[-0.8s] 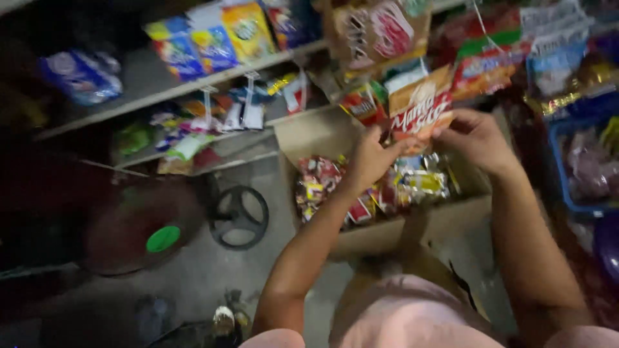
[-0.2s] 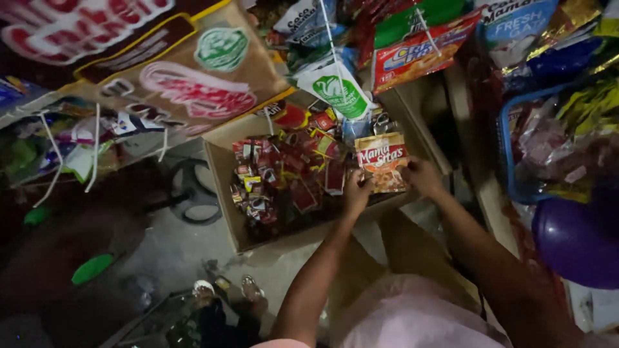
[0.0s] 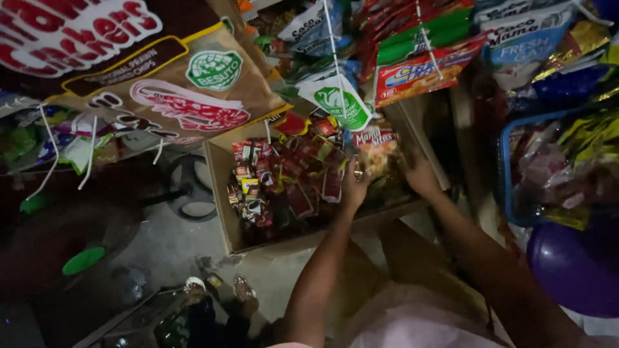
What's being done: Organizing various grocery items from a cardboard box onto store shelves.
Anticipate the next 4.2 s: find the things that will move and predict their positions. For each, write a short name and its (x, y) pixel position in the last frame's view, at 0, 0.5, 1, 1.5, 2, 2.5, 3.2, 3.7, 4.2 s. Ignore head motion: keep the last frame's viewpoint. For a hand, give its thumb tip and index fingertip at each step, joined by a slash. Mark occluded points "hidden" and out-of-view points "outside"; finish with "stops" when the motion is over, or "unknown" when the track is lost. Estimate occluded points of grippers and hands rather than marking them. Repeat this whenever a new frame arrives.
orange Mama Sita's seasoning packet: (376, 150) (372, 147) (367, 144) (363, 141) stops
blue and white Coco Mama pouch: (525, 44) (525, 44) (525, 44) (525, 44) (488, 83) (455, 140) (351, 175) (351, 161) hidden
blue and white Coco Mama pouch: hidden (515, 33) (515, 33) (515, 33) (515, 33) (515, 33) (515, 33) (515, 33) (500, 68)
left hand: (371, 170)/(359, 152) (362, 153)/(355, 133) (329, 148)/(326, 117) (448, 133)/(445, 103) (465, 107)/(459, 91) (439, 148)/(437, 133) (362, 189)/(356, 177) (420, 123)/(407, 102) (451, 83)/(435, 71)
right hand: (398, 160)/(402, 142) (361, 148)/(354, 136) (334, 141)/(332, 119) (464, 113)/(472, 97) (495, 76)/(498, 64) (473, 130)/(477, 120) (367, 177)/(367, 168) (426, 111)/(424, 107) (484, 56)/(489, 50)

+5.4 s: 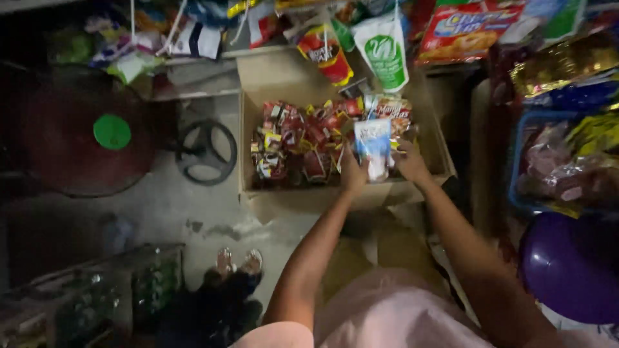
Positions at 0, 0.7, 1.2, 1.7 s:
blue and white Coco Mama pouch: (372, 148) (355, 141) stops
blue and white Coco Mama pouch: (537, 17) (537, 17) (498, 36) (516, 71)
left hand: (368, 159)/(353, 141) (466, 75)/(451, 45) (475, 77)/(466, 56) (485, 89)/(483, 69)
right hand: (393, 153)/(393, 145) (480, 64)/(485, 55) (495, 51)/(495, 50) (531, 69)/(531, 71)

